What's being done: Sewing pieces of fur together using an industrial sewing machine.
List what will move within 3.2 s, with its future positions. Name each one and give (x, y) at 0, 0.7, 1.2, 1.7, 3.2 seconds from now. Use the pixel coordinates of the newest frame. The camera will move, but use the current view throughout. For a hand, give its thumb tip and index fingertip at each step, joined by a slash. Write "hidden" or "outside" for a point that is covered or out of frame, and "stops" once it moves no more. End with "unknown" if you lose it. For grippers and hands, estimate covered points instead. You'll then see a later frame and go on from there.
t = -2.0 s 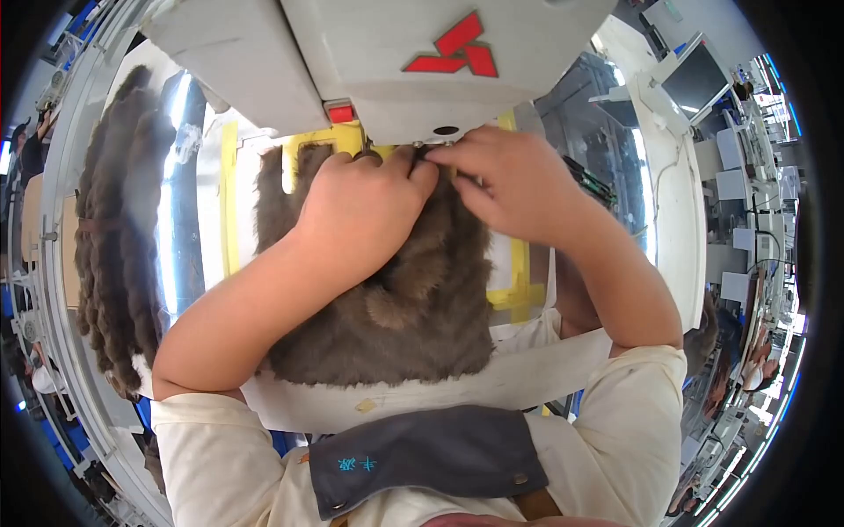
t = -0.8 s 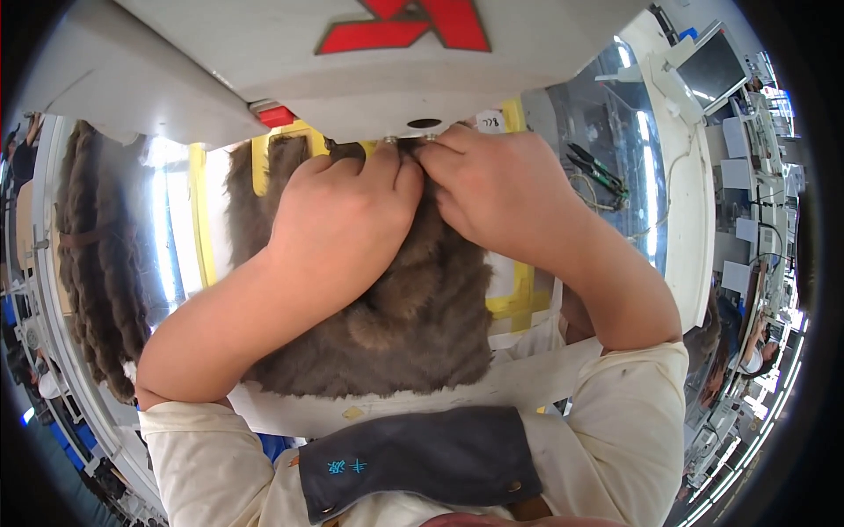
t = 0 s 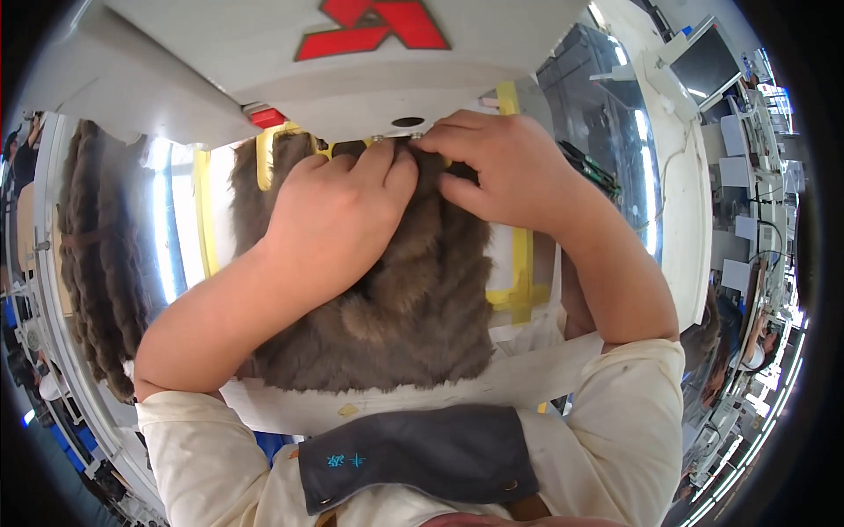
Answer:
brown fur panel with fur loop handle: (369, 271) (363, 267) (364, 253) (350, 251) (345, 269)
left hand: (380, 198)/(389, 167) (380, 233)/(411, 182) (377, 209)/(406, 155) (357, 204)/(386, 147) (350, 243)/(370, 196)
right hand: (446, 181)/(423, 152) (453, 170)/(435, 146) (455, 147)/(441, 120) (440, 136)/(424, 104) (443, 208)/(425, 193)

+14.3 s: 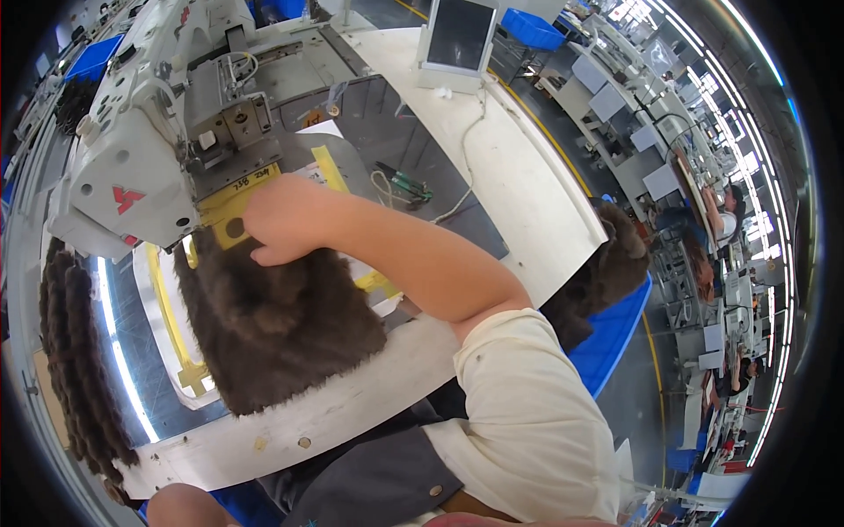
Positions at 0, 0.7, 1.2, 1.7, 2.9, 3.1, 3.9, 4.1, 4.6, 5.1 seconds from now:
brown fur panel with fur loop handle: (274, 311) (274, 311) (274, 311) (274, 323) (585, 350) (648, 320) (608, 272) stops
right hand: (260, 255)/(275, 234) (266, 255)/(284, 228) (289, 202)/(306, 193) (343, 294)/(337, 283) (596, 254)/(585, 215) (676, 263)/(670, 233) (567, 292)/(566, 282) (571, 282)/(573, 276) (520, 233)/(517, 230) (454, 197)/(451, 192)

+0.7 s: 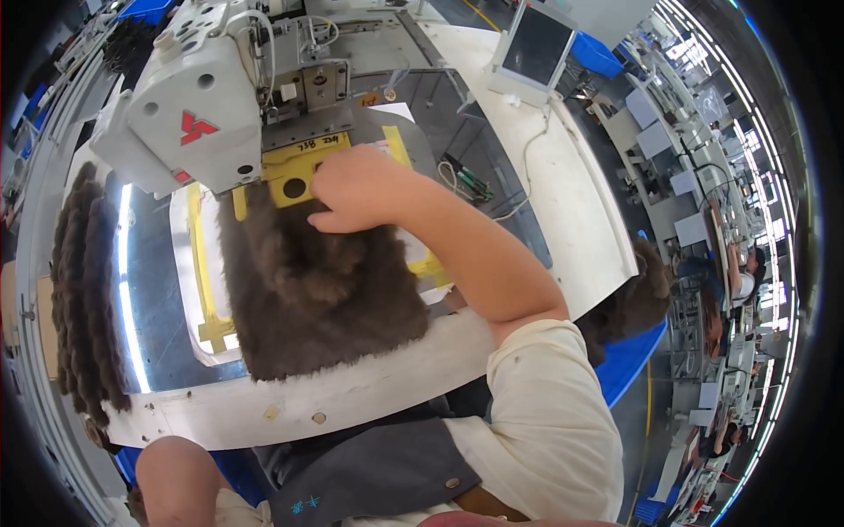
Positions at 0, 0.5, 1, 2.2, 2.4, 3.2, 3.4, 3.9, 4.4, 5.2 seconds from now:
brown fur panel with fur loop handle: (316, 279) (316, 279) (319, 292) (627, 358) (671, 348) (634, 303) stops
right hand: (318, 223)/(340, 200) (356, 175)/(371, 170) (390, 277)/(384, 264) (635, 282)/(633, 244) (698, 305)/(698, 276) (587, 317)/(587, 308) (593, 308)/(595, 303) (560, 250)/(557, 247) (508, 203)/(505, 198) (460, 227)/(463, 230)

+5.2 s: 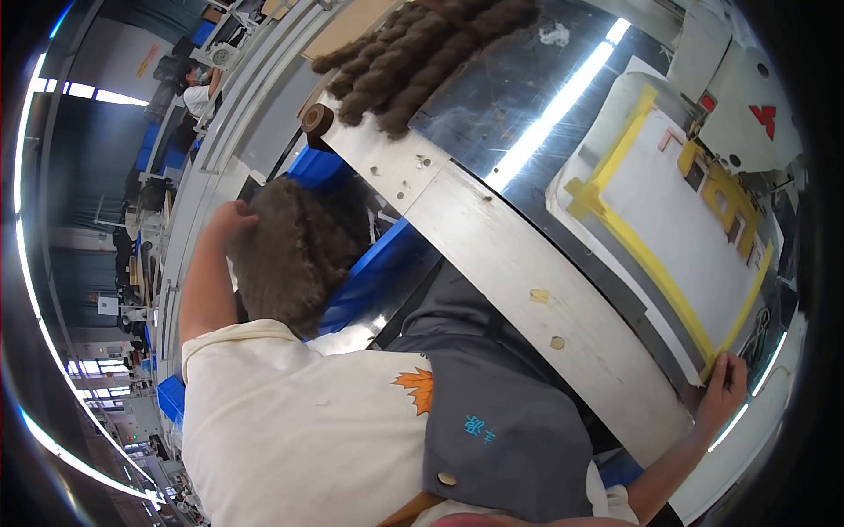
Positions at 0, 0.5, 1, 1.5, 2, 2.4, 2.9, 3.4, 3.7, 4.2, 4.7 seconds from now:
brown fur panel with two black straps: (281, 257) (286, 256) (272, 229) (685, 253) (724, 352) (697, 384) (619, 354) (604, 344) (612, 323) (637, 294) (650, 295)
left hand: (255, 222)/(244, 212) (263, 217)/(248, 213) (251, 150)/(221, 161) (597, 194)/(507, 38) (741, 261)/(726, 142) (658, 331)/(700, 214) (615, 270)/(662, 247) (658, 178)/(666, 156) (649, 152)/(656, 127) (667, 119)/(671, 114) (638, 175)/(634, 152)
right hand: (727, 357)/(723, 360) (725, 359)/(722, 361) (727, 357)/(724, 359) (671, 359)/(737, 289) unknown

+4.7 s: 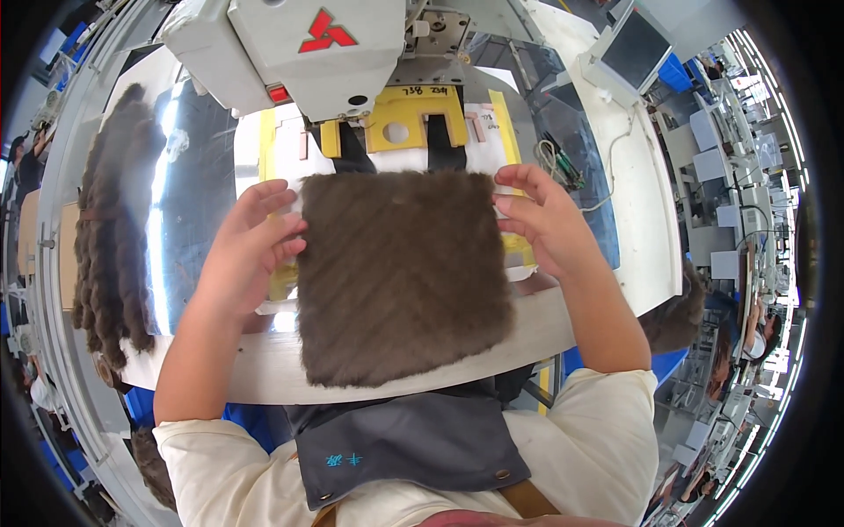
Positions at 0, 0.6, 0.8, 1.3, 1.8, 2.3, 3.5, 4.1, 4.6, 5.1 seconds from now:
brown fur panel with two black straps: (404, 274) (425, 284) (421, 287) (416, 269) (403, 251) (407, 228) (389, 223) (400, 226) stops
left hand: (292, 212)/(286, 185) (347, 252)/(332, 237) (335, 251)/(336, 220) (321, 223)/(333, 162) (312, 190)/(311, 166) (307, 169)/(298, 147) (311, 184)/(306, 158) (317, 180)/(307, 148) (322, 182)/(319, 148) (320, 177)/(318, 143)
right hand: (501, 200)/(499, 173) (489, 213)/(488, 195) (490, 217)/(490, 196) (481, 204)/(476, 176) (477, 190)/(472, 161) (472, 158)/(474, 128) (478, 157)/(467, 128) (489, 156)/(480, 129) stops

